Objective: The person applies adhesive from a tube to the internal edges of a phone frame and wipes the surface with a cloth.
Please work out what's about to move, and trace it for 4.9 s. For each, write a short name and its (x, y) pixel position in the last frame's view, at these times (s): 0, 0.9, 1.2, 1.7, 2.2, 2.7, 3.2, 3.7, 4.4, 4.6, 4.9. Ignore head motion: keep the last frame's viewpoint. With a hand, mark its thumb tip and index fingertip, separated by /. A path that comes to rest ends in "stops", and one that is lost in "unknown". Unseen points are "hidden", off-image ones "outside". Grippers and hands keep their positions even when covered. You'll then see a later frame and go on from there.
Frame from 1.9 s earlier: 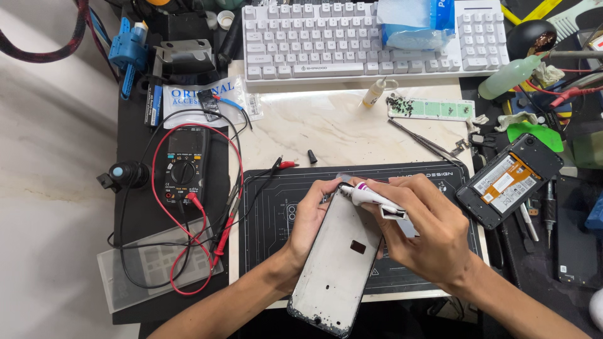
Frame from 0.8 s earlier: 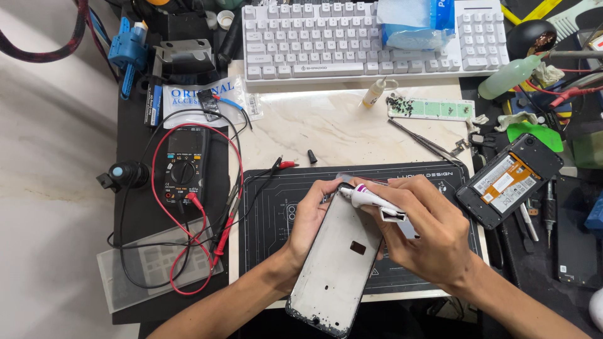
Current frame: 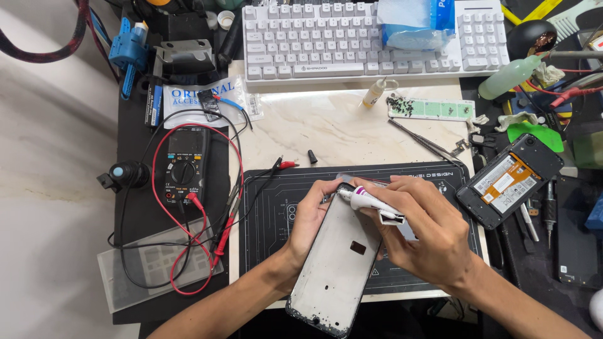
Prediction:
white and purple adhesive tube: (373, 202) (372, 205) (373, 206) (372, 206) (371, 207) (371, 209) (371, 208) (370, 212) stops
left hand: (335, 179)/(385, 213) (336, 179)/(387, 208) (335, 178)/(385, 214) (337, 178)/(384, 212) (335, 180)/(383, 198) (333, 180)/(379, 195) stops
right hand: (374, 211)/(371, 185) (376, 216)/(371, 187) (372, 215)/(370, 188) (373, 216)/(371, 189) (373, 218)/(371, 191) (375, 218)/(368, 192) (374, 217)/(370, 190) (372, 220)/(368, 193) (370, 224)/(365, 196) stops

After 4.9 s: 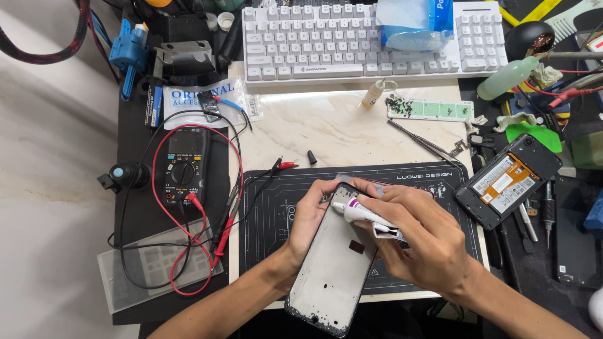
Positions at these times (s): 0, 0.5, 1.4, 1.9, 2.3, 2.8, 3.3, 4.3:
white and purple adhesive tube: (367, 215) (367, 216) (365, 222) (363, 224) (365, 223) (366, 224) (364, 227) (363, 230)
right hand: (369, 226)/(366, 197) (369, 226)/(365, 198) (364, 232)/(361, 202) (364, 235)/(361, 204) (364, 233)/(363, 203) (368, 233)/(364, 205) (364, 235)/(361, 207) (366, 240)/(360, 211)

